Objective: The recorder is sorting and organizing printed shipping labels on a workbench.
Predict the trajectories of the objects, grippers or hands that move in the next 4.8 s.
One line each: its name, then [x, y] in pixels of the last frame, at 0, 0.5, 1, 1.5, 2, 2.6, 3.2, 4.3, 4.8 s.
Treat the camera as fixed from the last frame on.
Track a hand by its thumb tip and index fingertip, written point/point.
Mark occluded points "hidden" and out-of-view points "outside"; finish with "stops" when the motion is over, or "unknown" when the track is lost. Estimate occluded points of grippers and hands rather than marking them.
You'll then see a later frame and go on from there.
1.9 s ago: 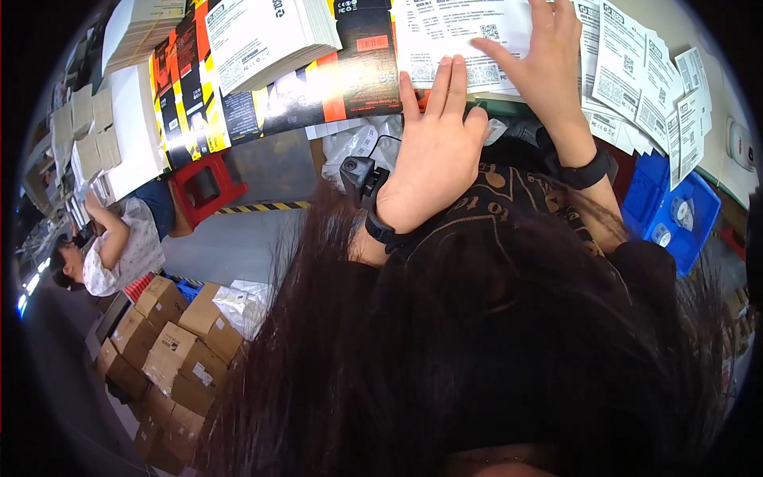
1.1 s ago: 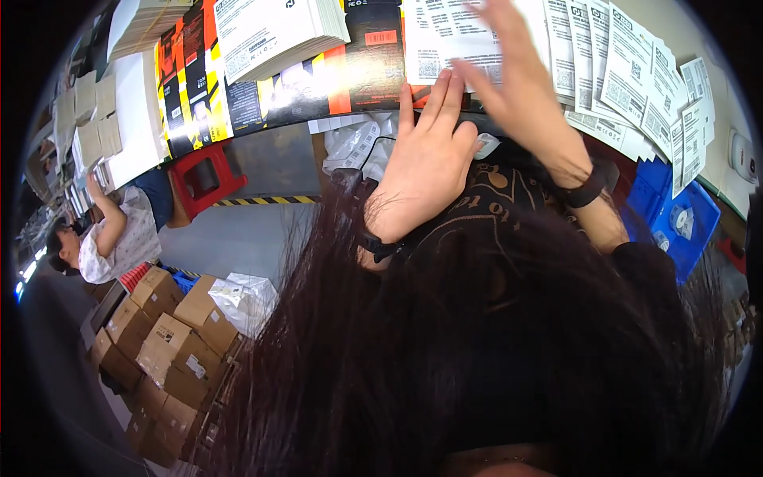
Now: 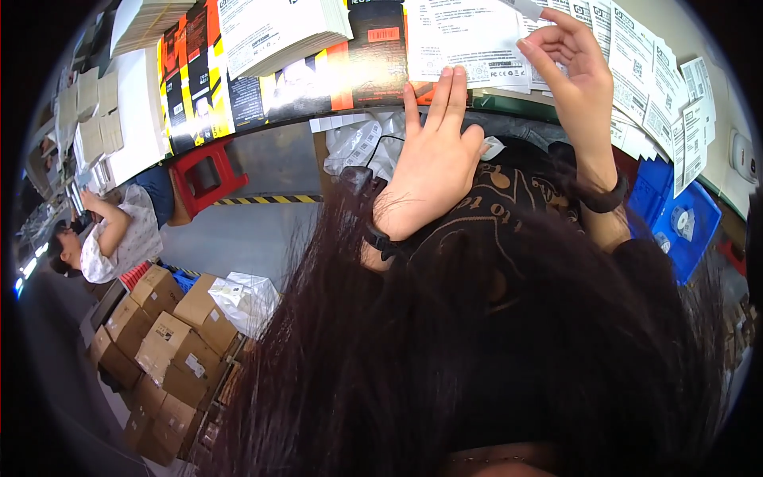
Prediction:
small QR code sticker: [525, 7] [497, 26] [492, 22] [495, 4] [508, 3] [452, 27] [472, 17] outside [509, 9]
small QR code sticker: hidden hidden hidden hidden hidden [462, 96] [474, 91] [506, 70] [503, 79]
white sticker backing strip: [491, 148] [492, 147] [492, 147] [492, 146] [498, 141] [449, 101] [457, 110] [489, 144] [489, 146]
right hand: [525, 50]/[536, 14] [516, 46]/[520, 29] [514, 48]/[514, 25] [506, 59]/[505, 17] [512, 59]/[519, 16] [479, 108]/[470, 38] [486, 94]/[489, 25] [514, 63]/[531, 8] [525, 74]/[528, 20]

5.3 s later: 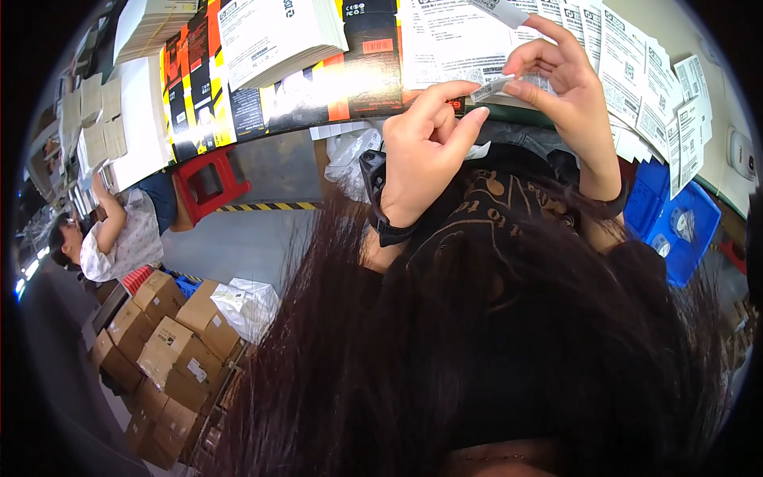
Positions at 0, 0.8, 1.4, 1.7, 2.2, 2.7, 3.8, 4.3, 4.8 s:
small QR code sticker: [501, 10] [532, 1] [493, 7] [495, 8] [525, 12] [537, 6] [586, 4] [535, 7] [524, 11]
small QR code sticker: [491, 87] [504, 79] [459, 8] [461, 8] [494, 12] [509, 3] hidden [499, 11] [500, 5]
small QR code sticker: hidden hidden hidden hidden [490, 104] [486, 82] [542, 68] [500, 82] [485, 83]
white sticker backing strip: [478, 150] [477, 144] [454, 131] [463, 122] [470, 108] [462, 105] [426, 116] [429, 119] [436, 118]
left hand: [482, 116]/[473, 91] [473, 112]/[460, 62] [439, 96]/[434, 67] [453, 94]/[446, 72] [464, 103]/[457, 92] [429, 95]/[447, 95] [411, 89]/[406, 97] [466, 101]/[457, 83] [474, 103]/[466, 98]
right hand: [509, 82]/[515, 18] [527, 70]/[540, 9] [472, 136]/[496, 16] [484, 111]/[505, 15] [513, 94]/[536, 16] [516, 81]/[537, 13] [557, 65]/[588, 8] [584, 59]/[546, 15] [556, 68]/[533, 19]

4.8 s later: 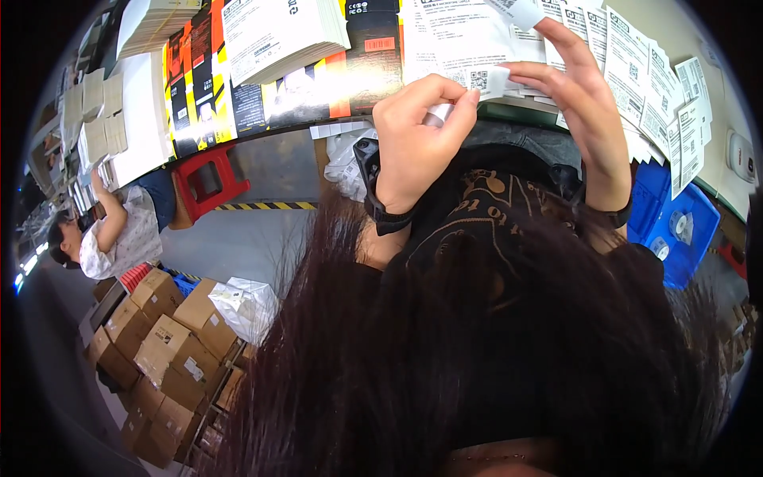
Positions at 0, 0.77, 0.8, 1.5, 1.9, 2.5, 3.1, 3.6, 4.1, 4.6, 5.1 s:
small QR code sticker: [485, 81] [484, 72] [486, 72] [488, 51] [476, 40] stops
left hand: [474, 100]/[467, 95] [464, 90]/[460, 86] [465, 90]/[460, 86] [454, 87]/[449, 82] [471, 109]/[436, 58] [472, 127]/[442, 64] [472, 125]/[444, 63] [471, 124]/[440, 62] [470, 122]/[438, 60] [470, 124]/[433, 61] [467, 99]/[446, 46]
right hand: [555, 66]/[533, 19] [502, 75]/outside [516, 87]/[547, 5] [519, 56]/outside [498, 39]/outside [513, 48]/outside [500, 41]/outside [508, 53]/outside [581, 65]/[588, 1] [610, 38]/outside [549, 14]/outside

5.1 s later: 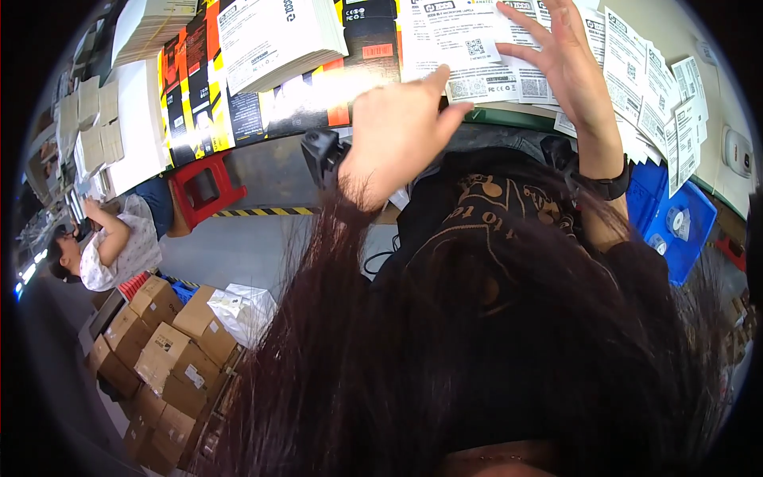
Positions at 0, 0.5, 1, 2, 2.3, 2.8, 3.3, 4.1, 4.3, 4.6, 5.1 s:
white printed label sheet: [471, 49] [471, 49] [471, 49] [471, 49] [471, 49] [471, 49] [471, 49] [471, 49] [455, 53] [506, 76] [506, 76]
white printed label sheet: hidden hidden hidden hidden hidden hidden hidden [406, 37] [406, 37] [438, 45] [446, 55]
small QR code sticker: hidden outside outside outside hidden hidden hidden hidden hidden hidden [485, 48]
small QR code sticker: [479, 50] [485, 47] [491, 43] [476, 53] [497, 48] [482, 49] [480, 50] [478, 48] [475, 51] hidden hidden
white sticker backing strip: hidden [451, 100] [456, 98] [365, 130] [367, 127] [365, 126] [365, 126] [361, 125] hidden hidden hidden
left hand: [465, 106]/[444, 53] [484, 51]/[475, 41] [477, 50]/[468, 41] [465, 87]/[437, 41] [467, 92]/[438, 41] [467, 92]/[438, 41] [468, 92]/[439, 41] [464, 93]/[437, 43] [456, 109]/[419, 54] [449, 129]/[409, 75] [460, 147]/[417, 81]
right hand: [547, 21]/outside [554, 42]/outside [516, 40]/outside [476, 41]/outside [493, 25]/outside [488, 48]/outside [479, 53]/outside [505, 39]/outside [481, 58]/outside [457, 87]/[441, 17] [498, 40]/outside

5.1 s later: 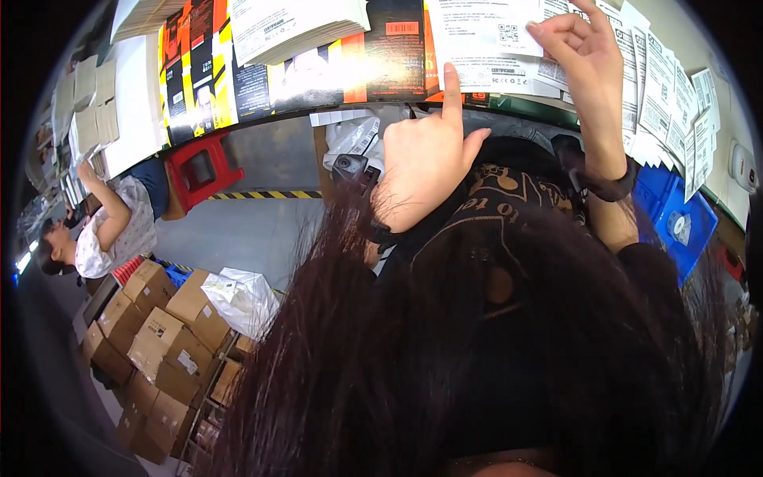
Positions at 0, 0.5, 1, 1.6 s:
small QR code sticker: [517, 38] [497, 37] [494, 37] [490, 35]
right hand: [533, 32]/outside [508, 29]/outside [501, 36]/outside [484, 55]/outside

